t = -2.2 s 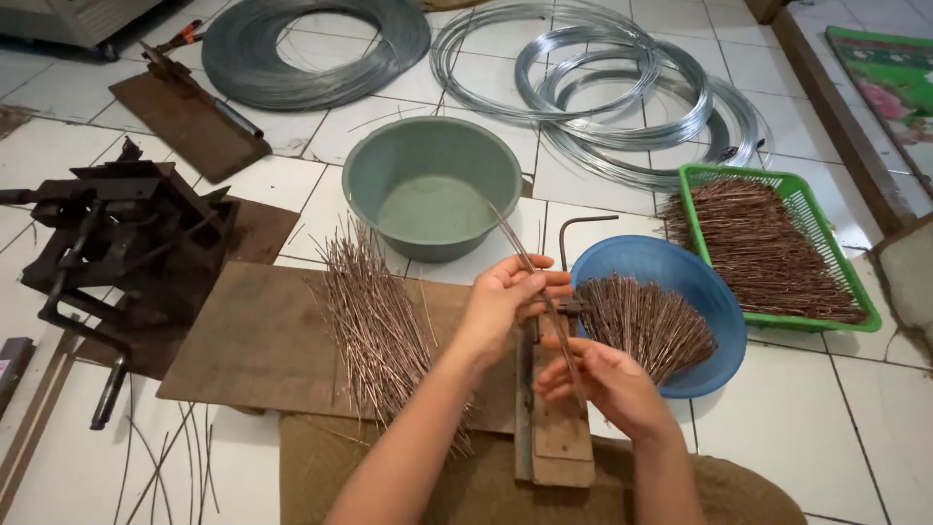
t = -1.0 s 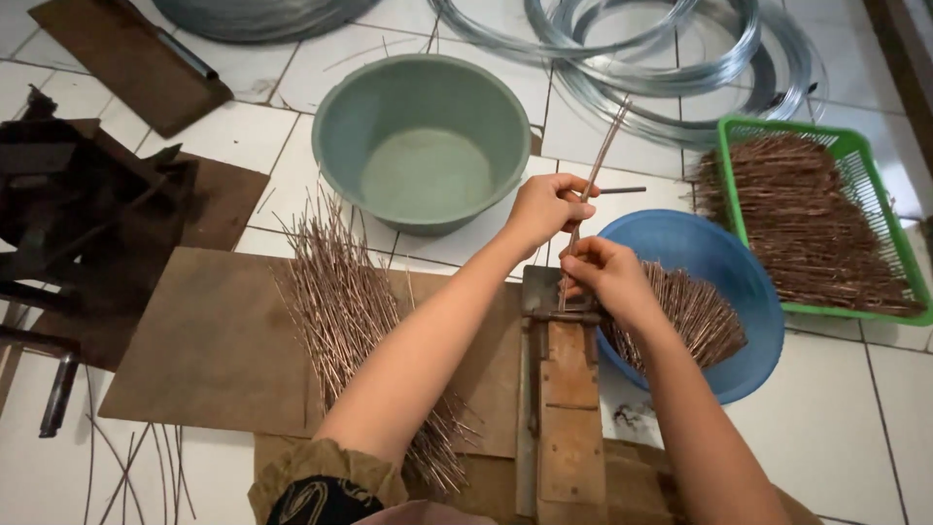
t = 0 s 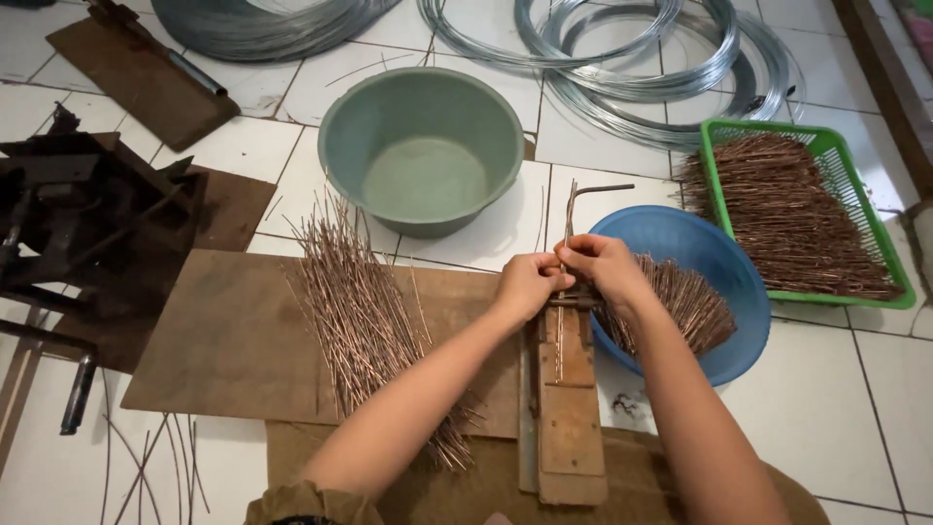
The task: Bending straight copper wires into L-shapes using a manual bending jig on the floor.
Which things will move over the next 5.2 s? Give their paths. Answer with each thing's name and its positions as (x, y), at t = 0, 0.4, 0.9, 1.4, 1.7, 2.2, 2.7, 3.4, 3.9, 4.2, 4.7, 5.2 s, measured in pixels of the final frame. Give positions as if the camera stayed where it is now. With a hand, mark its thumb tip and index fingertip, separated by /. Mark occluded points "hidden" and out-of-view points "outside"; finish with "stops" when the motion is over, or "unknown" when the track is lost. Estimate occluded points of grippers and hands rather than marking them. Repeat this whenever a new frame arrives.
bending jig lever handle: (570, 204) (570, 204) (570, 204) (576, 182) (619, 161) (671, 430) (634, 307) (591, 163) (580, 212) stops
small bunch of copper wires: (564, 281) (565, 289) (569, 284) (557, 277) (559, 316) (575, 377) (573, 389) (568, 378) (572, 388) (571, 388) (555, 308) (655, 320)
left hand: (570, 284)/(565, 269) (573, 350)/(510, 298) (570, 346)/(530, 312) (559, 343)/(521, 311) (560, 337)/(533, 308) (578, 339)/(534, 309) (572, 342)/(533, 310) (571, 345)/(560, 297) (575, 342)/(577, 304) (577, 341)/(577, 304) (565, 331)/(539, 288) (558, 328)/(529, 288)
right hand: (555, 254)/(558, 248) (561, 263)/(562, 255) (588, 223)/(598, 218) (572, 193)/(599, 156) (629, 130)/(713, 100) outside unknown

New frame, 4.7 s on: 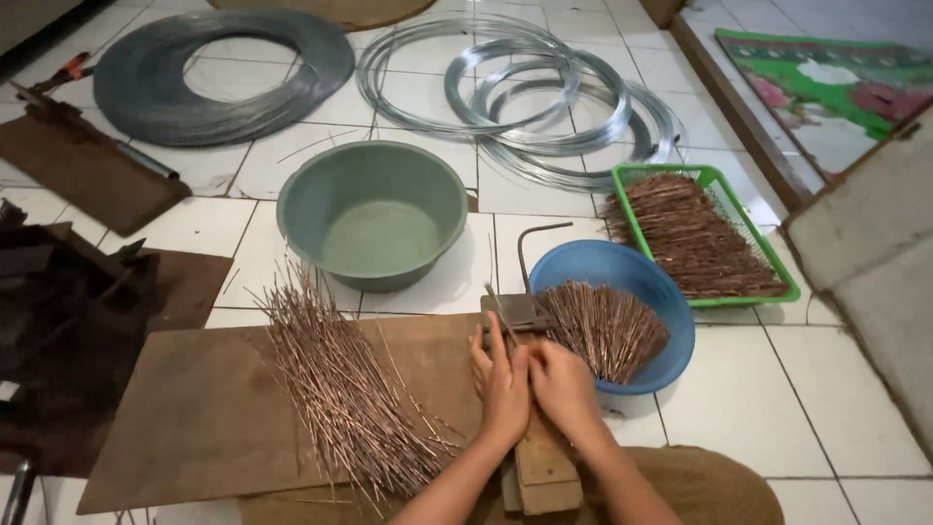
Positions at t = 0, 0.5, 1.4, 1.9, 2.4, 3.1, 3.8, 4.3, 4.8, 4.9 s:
small bunch of copper wires: (509, 330) (598, 332) hidden hidden hidden hidden hidden hidden hidden hidden
small bunch of copper wires: hidden hidden hidden (384, 370) (402, 355) (592, 331) (504, 324) (523, 297) (504, 331) (506, 338)
left hand: (519, 345)/(491, 312) (512, 343)/(483, 314) (525, 355)/(493, 322) (544, 360)/(510, 323) (550, 371)/(523, 333) (486, 326)/(497, 303) (507, 322)/(512, 304) (529, 313)/(547, 297) (498, 312)/(503, 296) (497, 318)/(505, 302)
right hand: (528, 356)/(525, 355) (599, 342)/(605, 352) (364, 397)/(378, 403) (382, 373)/(394, 372) (409, 362)/(408, 351) (598, 323)/(592, 306) (530, 367)/(521, 376) (535, 362)/(524, 347) (539, 372)/(521, 363) (539, 377)/(521, 367)

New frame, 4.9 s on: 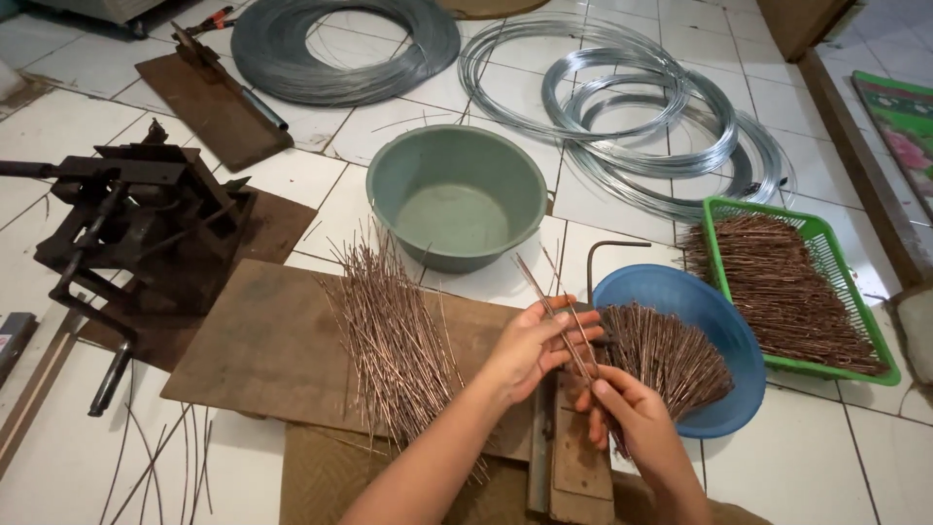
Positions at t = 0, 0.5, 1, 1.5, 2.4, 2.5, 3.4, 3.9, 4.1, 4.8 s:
small bunch of copper wires: (570, 338) (565, 341) (616, 298) (625, 348) (619, 232) (608, 229) (584, 315) (547, 251) (545, 223) (694, 333)
left hand: (568, 316)/(577, 303) (571, 322)/(581, 306) (626, 325)/(645, 329) (656, 364)/(680, 330) (641, 218)/(636, 206) (626, 216)/(623, 206) (592, 293)/(590, 287) (533, 217)/(533, 214) (524, 201)/(524, 197) (661, 409)/(666, 400)
right hand: (595, 386)/(577, 372) (589, 399)/(574, 384) (601, 377)/(588, 369) (597, 413)/(593, 410) (595, 275)/(594, 273) (590, 275)/(589, 273) (591, 270)/(590, 272) (652, 300)/(651, 288) (636, 330)/(627, 319) (676, 337)/(662, 331)

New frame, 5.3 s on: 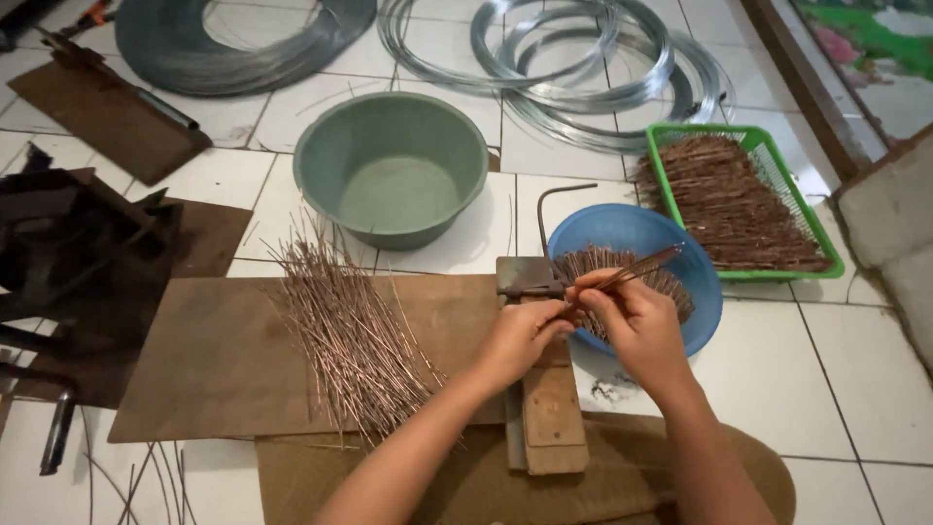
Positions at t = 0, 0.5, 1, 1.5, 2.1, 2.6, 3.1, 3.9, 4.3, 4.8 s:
small bunch of copper wires: (612, 280) (577, 186) (536, 204) (558, 187) (579, 244) (543, 203) (536, 217) (537, 275) (541, 272) (540, 269)
left hand: (576, 324)/(579, 310) (567, 238)/(567, 233) (542, 241)/(546, 241) (556, 251)/(555, 253) (558, 293)/(557, 291) (547, 248)/(552, 245) (547, 260)/(547, 260) (541, 315)/(491, 289) (549, 317)/(508, 300) (546, 319)/(503, 295)
right hand: (580, 291)/(574, 282) (564, 177)/(567, 182) (528, 185)/(529, 191) (547, 183)/(546, 189) (559, 246)/(561, 246) (533, 190)/(534, 194) (526, 206)/(533, 214) (524, 260)/(534, 269) (526, 258)/(531, 265) (548, 206)/(570, 172)

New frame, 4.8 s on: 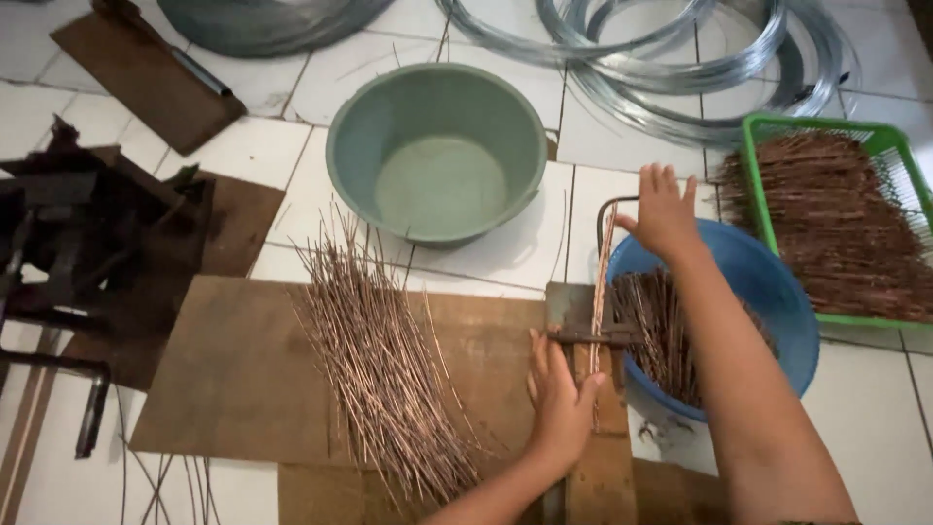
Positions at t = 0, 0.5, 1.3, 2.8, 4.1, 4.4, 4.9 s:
bending jig lever handle: (601, 216) (676, 199) (663, 487) (607, 218) stops
small bunch of copper wires: (599, 306) (587, 352) (597, 431) (601, 415) (586, 314) (720, 322) hidden
left hand: (600, 371)/(550, 329) (591, 363)/(557, 325) (602, 370)/(558, 330) (606, 377)/(602, 329) (599, 368)/(558, 313) stops
right hand: (612, 215)/(644, 175) (702, 165)/(803, 147) outside (624, 433)/(627, 409) (603, 350)/(595, 347) (702, 348)/(696, 356) (619, 326)/(623, 316)

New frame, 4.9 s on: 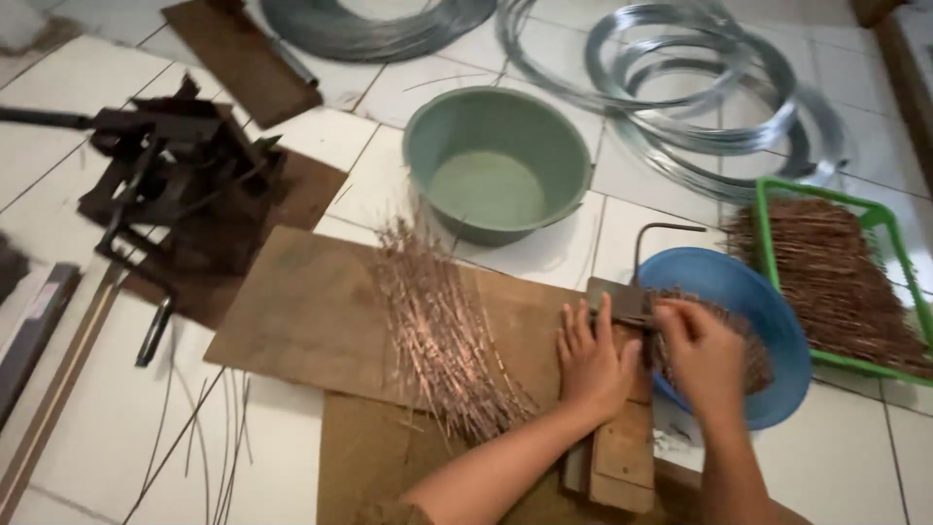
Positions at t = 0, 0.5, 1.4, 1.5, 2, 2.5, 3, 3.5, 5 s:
small bunch of copper wires: hidden hidden (584, 364) (620, 340) (669, 322) (697, 290) (627, 312) (622, 317) (633, 452)
left hand: (636, 350)/(604, 297) (642, 343)/(607, 295) (628, 343)/(619, 337) (610, 330)/(610, 331) (698, 304)/(721, 267) (705, 314)/(720, 306) (632, 287)/(636, 276) (625, 299)/(628, 283) (675, 399)/(676, 396)
right hand: (656, 313)/(659, 308) (453, 334)/(468, 341) (562, 306)/(540, 302) (616, 312)/(597, 301) (648, 345)/(641, 339) (649, 361)/(647, 334) (656, 376)/(645, 361) (669, 379)/(653, 367) (673, 379)/(660, 349)

